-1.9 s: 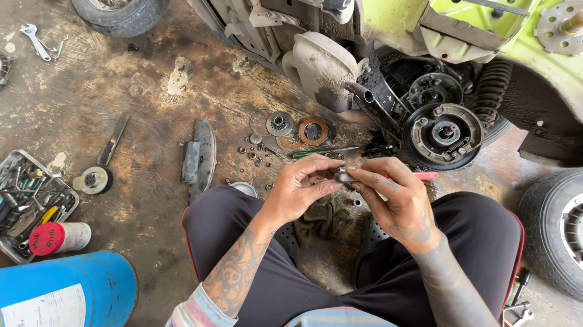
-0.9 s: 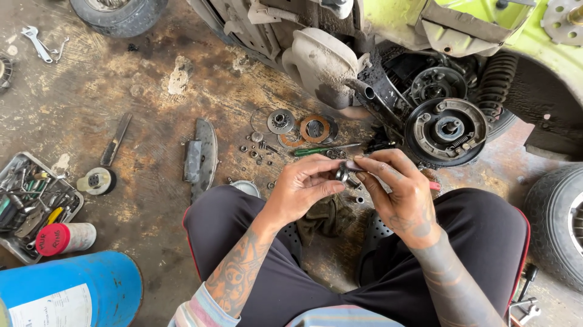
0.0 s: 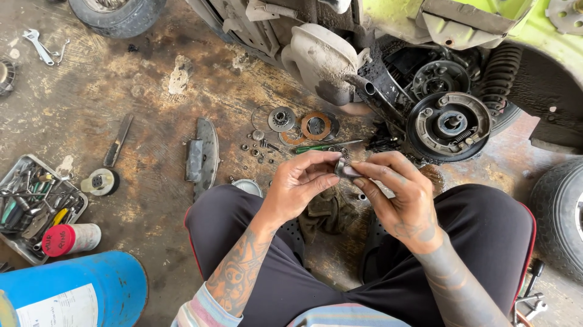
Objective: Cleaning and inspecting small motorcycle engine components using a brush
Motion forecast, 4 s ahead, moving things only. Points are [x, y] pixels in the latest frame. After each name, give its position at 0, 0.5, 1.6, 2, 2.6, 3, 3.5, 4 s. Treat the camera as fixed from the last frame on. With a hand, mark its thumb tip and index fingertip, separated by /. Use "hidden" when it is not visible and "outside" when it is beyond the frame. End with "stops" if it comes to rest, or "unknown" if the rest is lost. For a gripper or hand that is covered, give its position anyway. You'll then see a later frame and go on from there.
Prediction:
small round metal bushing: [340, 167] [337, 169] [333, 175] [330, 173] [328, 175] [326, 174] [329, 170] [335, 166]
red-handled brush: [384, 180] [386, 175] [379, 183] [377, 180] [374, 188] [371, 184] [373, 180] [380, 176]
left hand: [337, 180]/[338, 155] [339, 182]/[341, 158] [341, 191]/[336, 167] [341, 188]/[331, 168] [340, 187]/[328, 168] [340, 185]/[325, 166] [340, 181]/[334, 162] [333, 179]/[335, 157]

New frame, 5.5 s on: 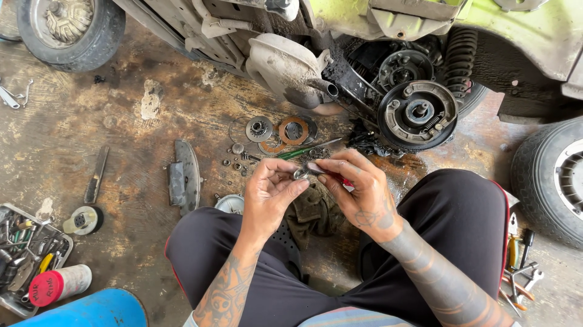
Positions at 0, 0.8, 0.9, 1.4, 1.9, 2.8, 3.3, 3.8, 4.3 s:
left hand: [308, 183]/[295, 166] [316, 197]/[300, 182] [315, 194]/[297, 179] [312, 194]/[295, 181] [311, 193]/[291, 183] [306, 183]/[302, 170] [301, 180]/[304, 154] [315, 196]/[308, 169] [313, 196]/[309, 170]
right hand: [319, 175]/[317, 165] [317, 185]/[312, 176] [316, 188]/[311, 178] [314, 191]/[310, 182] [315, 187]/[310, 180] [316, 179]/[316, 168] [316, 182]/[314, 171] [326, 176]/[322, 169] [322, 188]/[315, 181]

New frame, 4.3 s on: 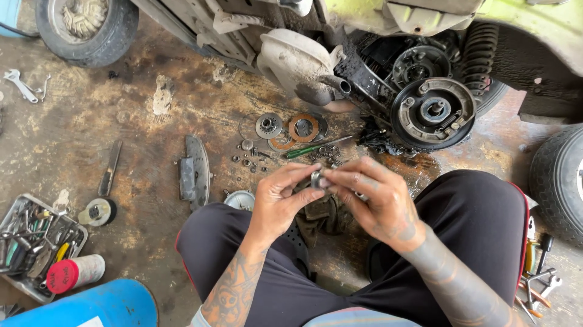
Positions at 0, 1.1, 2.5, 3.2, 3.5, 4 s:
red-handled brush: [363, 184] [377, 160] [398, 187] [375, 177] [403, 165] [369, 183]
left hand: [323, 194]/[320, 167] [315, 186]/[307, 156] [324, 189]/[320, 167] [315, 186]/[317, 168] [319, 183]/[323, 171] [323, 188]/[322, 168]
right hand: [332, 186]/[326, 178] [345, 173]/[341, 166] [335, 183]/[328, 178] [352, 184]/[345, 174] [340, 179]/[335, 179] [355, 183]/[340, 183]

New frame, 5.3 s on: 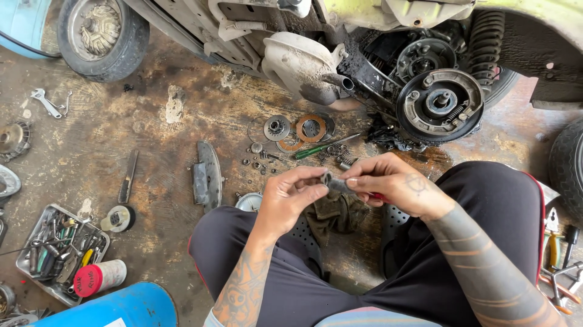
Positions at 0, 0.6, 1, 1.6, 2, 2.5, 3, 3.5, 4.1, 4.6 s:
small round metal bushing: [326, 179] [325, 180] [323, 173] [326, 188] [328, 191] [327, 178] [320, 177] [312, 176] [327, 180] [323, 181]
red-handled brush: [374, 195] [401, 160] [392, 184] [371, 205] [371, 207] [402, 168] [398, 185] [386, 184] [413, 174] [369, 202]
left hand: [325, 189]/[326, 171] [317, 176]/[325, 173] [326, 180]/[322, 164] [329, 196]/[327, 177] [329, 199]/[329, 181] [323, 189]/[322, 175] [323, 189]/[319, 169] [304, 179]/[312, 162] [324, 187]/[326, 174] [324, 192]/[322, 172]
right hand: [355, 182]/[342, 191] [343, 179]/[333, 180] [339, 177]/[337, 172] [347, 190]/[346, 203] [344, 191]/[340, 203] [337, 181]/[338, 178] [340, 181]/[332, 174] [369, 170]/[360, 164] [341, 179]/[338, 177] [347, 184]/[341, 200]

